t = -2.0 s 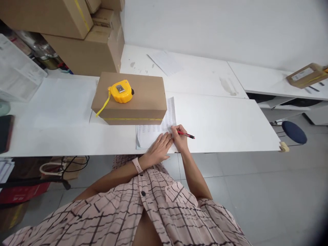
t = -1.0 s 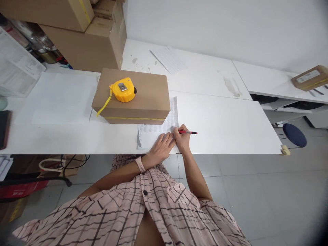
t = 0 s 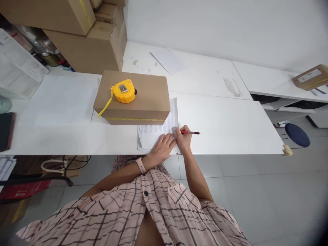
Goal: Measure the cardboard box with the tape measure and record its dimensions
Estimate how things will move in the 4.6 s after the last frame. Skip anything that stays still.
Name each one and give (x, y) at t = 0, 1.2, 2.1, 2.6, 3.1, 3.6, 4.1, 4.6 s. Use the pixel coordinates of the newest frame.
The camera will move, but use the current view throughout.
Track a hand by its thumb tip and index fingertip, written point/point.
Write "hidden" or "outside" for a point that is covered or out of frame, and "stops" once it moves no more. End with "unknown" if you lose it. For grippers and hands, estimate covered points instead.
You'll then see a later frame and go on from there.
yellow tape measure: (125, 91) (125, 91) (125, 91) (125, 91) (126, 91) (140, 119) (74, 81) (82, 83)
red and black pen: (189, 133) (189, 133) (188, 132) (181, 137) (160, 136) stops
left hand: (170, 152)/(176, 139) (170, 151)/(176, 139) (170, 152)/(176, 139) (171, 154)/(174, 144) (132, 102)/(120, 76) (141, 127)/(142, 102) (66, 76)/(68, 69) (75, 76)/(77, 72)
right hand: (177, 129)/(181, 133) (177, 129)/(181, 133) (177, 129)/(181, 134) (177, 129)/(176, 127) (178, 131)/(174, 124) (153, 114)/(146, 121) (173, 80)/(177, 93) (159, 87)/(163, 89)

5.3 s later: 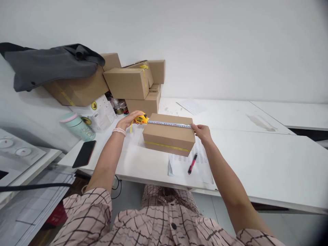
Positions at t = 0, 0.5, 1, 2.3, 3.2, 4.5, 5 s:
cardboard box with yellow tape stripe: (169, 135) (169, 135) (169, 135) (175, 133) (173, 125) (172, 125) (173, 136)
yellow tape measure: (141, 119) (141, 118) (171, 159) (147, 142) (185, 162) (179, 166) (178, 175)
left hand: (144, 114)/(144, 114) (145, 115)/(144, 112) (175, 156)/(177, 155) (151, 140)/(148, 135) (190, 161)/(184, 155) (184, 170)/(178, 159) (183, 185)/(177, 168)
right hand: (190, 123)/(193, 130) (196, 121)/(196, 128) (177, 110)/(178, 115) (193, 122)/(193, 119) (184, 102)/(185, 114) (180, 107)/(185, 115) (191, 135)/(188, 133)

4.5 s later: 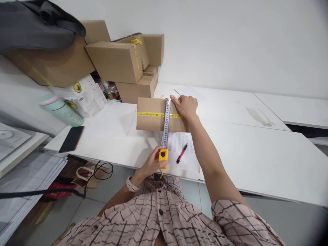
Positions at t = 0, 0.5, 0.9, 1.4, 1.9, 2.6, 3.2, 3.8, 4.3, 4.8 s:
cardboard box with yellow tape stripe: (161, 115) (160, 127) (163, 126) (163, 126) (165, 122) (165, 108) (165, 108) (161, 109) (167, 105) (167, 105)
yellow tape measure: (163, 158) (161, 166) (161, 175) (164, 143) (160, 118) (164, 98) stops
red and black pen: (182, 153) (182, 153) (182, 153) (182, 152) (185, 150) (187, 148) (198, 153) (170, 113) (187, 109) (199, 136)
left hand: (168, 162)/(165, 149) (166, 175)/(164, 158) (164, 186)/(163, 161) (165, 150)/(162, 134) (167, 134)/(163, 116) (165, 143)/(162, 144) (161, 150)/(161, 154) (159, 153)/(161, 155) (158, 153)/(160, 157) (158, 153)/(158, 157)
right hand: (172, 95)/(177, 104) (180, 127)/(178, 124) (204, 134)/(199, 138) (181, 154)/(182, 153) (184, 153)/(185, 148) (186, 154)/(186, 148) (200, 162)/(198, 151) (169, 114)/(172, 106) (189, 110)/(188, 109) (193, 140)/(194, 143)

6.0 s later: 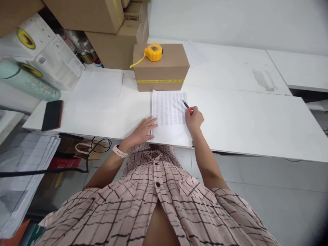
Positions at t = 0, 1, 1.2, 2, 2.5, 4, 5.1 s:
red and black pen: (188, 107) (191, 107) (206, 102) (214, 118) (206, 124) (205, 120) (204, 120)
left hand: (155, 135)/(159, 127) (184, 145)/(191, 135) stops
right hand: (189, 112)/(189, 110) (190, 109)/(191, 109) (206, 106)/(209, 98) (209, 122)/(204, 114) (191, 117)/(191, 121) (191, 118)/(196, 124) (192, 118)/(197, 124)

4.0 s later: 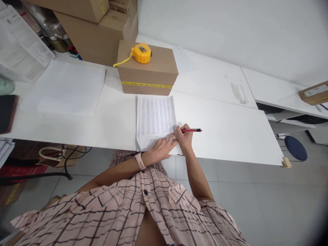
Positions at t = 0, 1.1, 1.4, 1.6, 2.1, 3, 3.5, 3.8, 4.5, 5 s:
red and black pen: (190, 130) (189, 130) (190, 129) (190, 130) (190, 130) (190, 129) (190, 129) (193, 133) (181, 131) (181, 131)
left hand: (167, 154)/(175, 143) (168, 154)/(175, 143) (167, 154)/(176, 144) (167, 154)/(174, 144) (167, 154)/(174, 144) (167, 154)/(175, 144) (168, 154)/(174, 144) (168, 155)/(174, 144) (130, 86)/(122, 76) (118, 50)/(126, 55)
right hand: (177, 127)/(182, 133) (178, 127)/(182, 132) (178, 128)/(182, 132) (178, 127)/(183, 132) (179, 127)/(183, 132) (179, 127)/(182, 132) (179, 127)/(183, 132) (183, 124)/(185, 128) (194, 95)/(189, 92) (177, 65)/(173, 68)

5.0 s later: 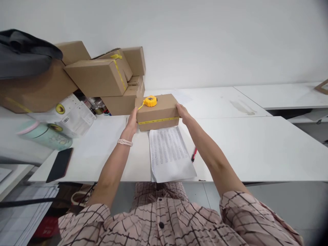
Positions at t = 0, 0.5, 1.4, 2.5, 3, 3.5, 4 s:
cardboard box with yellow tape stripe: (157, 113) (168, 121) (166, 131) (161, 135) stops
yellow tape measure: (151, 101) (151, 101) (162, 119) (123, 122) (127, 125) (130, 124) (131, 124)
left hand: (137, 107)/(141, 107) (143, 127)/(143, 118) (167, 129)/(159, 110) (120, 120)/(125, 121) (123, 123)/(127, 123) (125, 121)/(130, 124) (127, 121)/(131, 124)
right hand: (176, 103)/(174, 106) (196, 118)/(191, 114) (190, 129)/(189, 125) (190, 112)/(193, 114) (184, 121)/(185, 120) (184, 120)/(185, 123) (184, 120)/(186, 125)

